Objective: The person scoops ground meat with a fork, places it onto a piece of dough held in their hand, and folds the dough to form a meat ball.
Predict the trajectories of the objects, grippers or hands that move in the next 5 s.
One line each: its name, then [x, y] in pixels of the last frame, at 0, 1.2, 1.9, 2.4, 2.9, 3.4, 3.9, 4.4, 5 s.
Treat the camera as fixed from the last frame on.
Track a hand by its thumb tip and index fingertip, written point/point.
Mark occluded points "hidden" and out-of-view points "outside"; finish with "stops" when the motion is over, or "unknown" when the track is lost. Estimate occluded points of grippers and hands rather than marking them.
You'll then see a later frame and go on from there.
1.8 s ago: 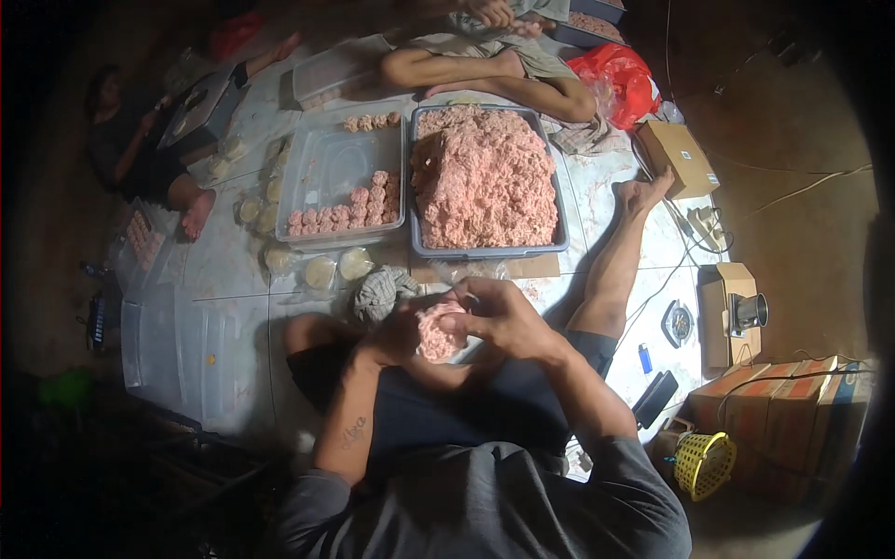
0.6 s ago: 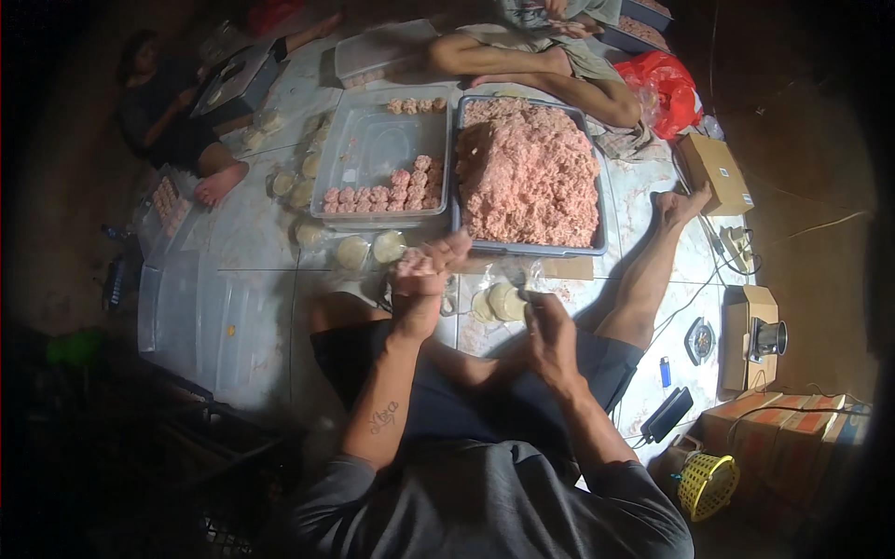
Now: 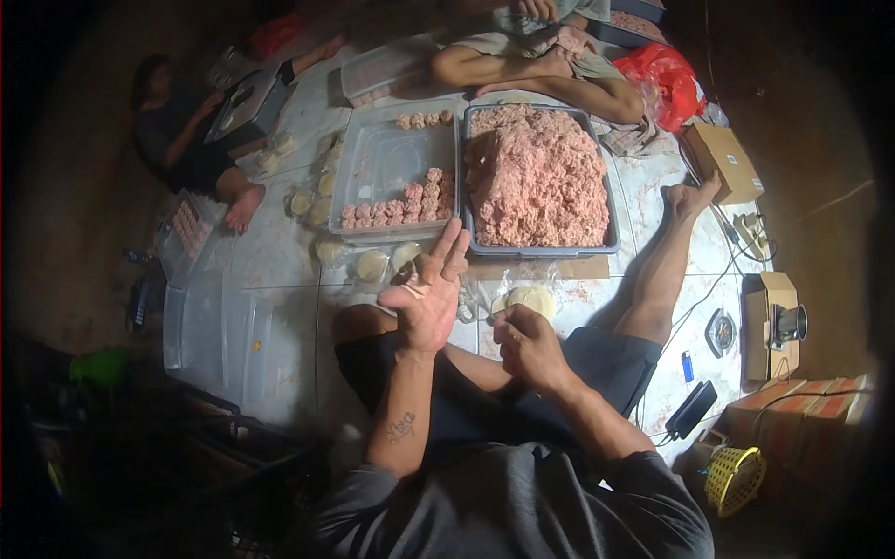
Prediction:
metal fork: [482, 303] [600, 251] [618, 243] [601, 250] [586, 256] [609, 236] [608, 267] [563, 295] [540, 302]
meat-filled dough wrapper: [417, 286] [484, 303] [467, 313] [479, 310] [483, 310] [476, 313] [486, 302] [496, 286] [467, 286]
left hand: [385, 297]/[434, 284] [518, 311]/[504, 303] [501, 328]/[486, 310] [516, 324]/[500, 309] [515, 328]/[499, 308] [511, 326]/[492, 309] [520, 320]/[501, 303] [532, 313]/[512, 276] [513, 315]/[485, 277]
right hand: [499, 323]/[498, 324] [604, 255]/[606, 259] [629, 250]/[633, 256] [583, 234]/[588, 240] [589, 260]/[593, 257] [607, 252]/[612, 246] [611, 302]/[615, 273] [571, 323]/[560, 320] [548, 335]/[538, 329]

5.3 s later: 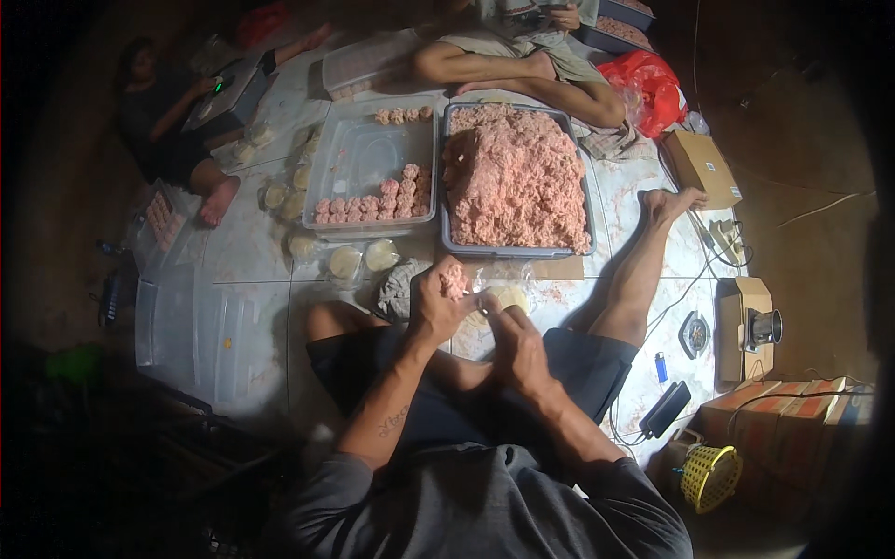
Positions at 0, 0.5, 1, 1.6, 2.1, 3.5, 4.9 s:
metal fork: [482, 296] [596, 250] [598, 232] [498, 300] [493, 301] [515, 287] [533, 214]
meat-filled dough wrapper: [452, 281] [436, 302] [451, 316] [458, 288] [459, 287] [468, 290] [457, 303]
left hand: [494, 307]/[469, 281] [471, 314]/[446, 310] [475, 336]/[459, 316] [490, 295]/[473, 284] [485, 296]/[469, 284] [492, 311]/[477, 288] [492, 324]/[475, 302]
right hand: [499, 328]/[489, 314] [617, 259]/[617, 266] [611, 241]/[610, 247] [541, 313]/[528, 303] [528, 318]/[521, 307] [543, 316]/[528, 296] [558, 242]/[549, 225]

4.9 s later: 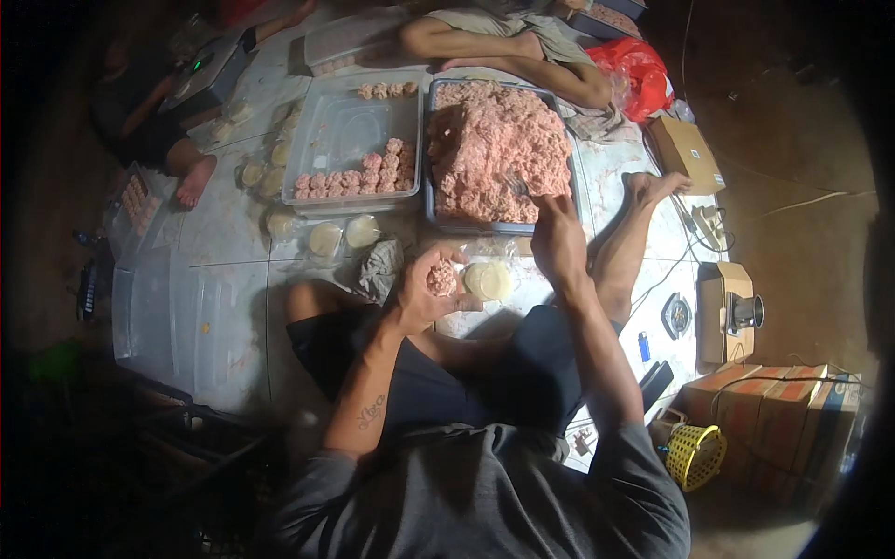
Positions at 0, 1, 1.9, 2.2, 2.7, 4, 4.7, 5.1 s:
metal fork: [520, 190] [506, 258] [538, 268] [549, 270] [556, 276] [573, 208] hidden hidden
meat-filled dough wrapper: [442, 279] [443, 264] [331, 135] hidden hidden hidden hidden hidden
left hand: [479, 301]/[460, 278] [474, 277]/[453, 272] [349, 138]/[339, 137] [389, 132]/[359, 150] [391, 119]/[365, 146] [495, 282]/[493, 274] [501, 286]/[488, 283] [497, 282]/[490, 274]
right hand: [545, 219]/[536, 202] [542, 294]/[534, 286] [562, 294]/[558, 288] [570, 297]/[566, 289] [578, 306]/[575, 297] [590, 207]/[593, 213] [553, 185]/[555, 187] [572, 164]/[577, 168]

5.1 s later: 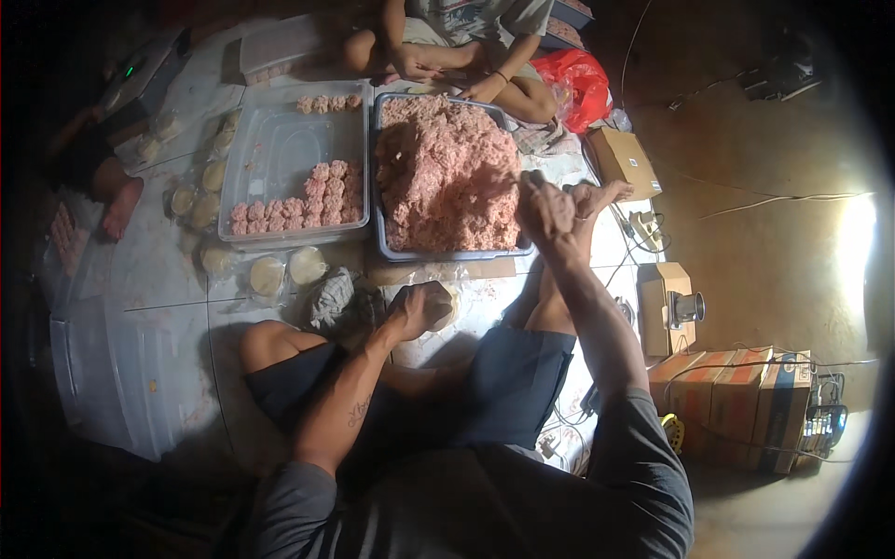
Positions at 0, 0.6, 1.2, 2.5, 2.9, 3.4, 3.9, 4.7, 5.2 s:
metal fork: hidden hidden [492, 177] [451, 293] [460, 256] [469, 216] [457, 295] [461, 235] [463, 206]
meat-filled dough wrapper: [446, 306] [430, 297] [418, 320] [400, 285] [387, 307] [405, 324] [401, 292] [382, 310] [401, 327]
left hand: [453, 307]/[444, 299] [433, 286]/[435, 283] [398, 289]/[427, 298] [356, 252]/[422, 236] [356, 277]/[403, 283] [382, 285]/[423, 297] [359, 260]/[430, 258] [352, 283]/[394, 285] [375, 295]/[407, 305]
right hand: [529, 187]/[532, 189] [526, 215]/[526, 208] [503, 188]/[501, 193] [483, 303]/[479, 294] [499, 258]/[493, 241] [500, 223]/[493, 215] [492, 307]/[468, 288] [496, 287]/[487, 271] [475, 210]/[473, 208]

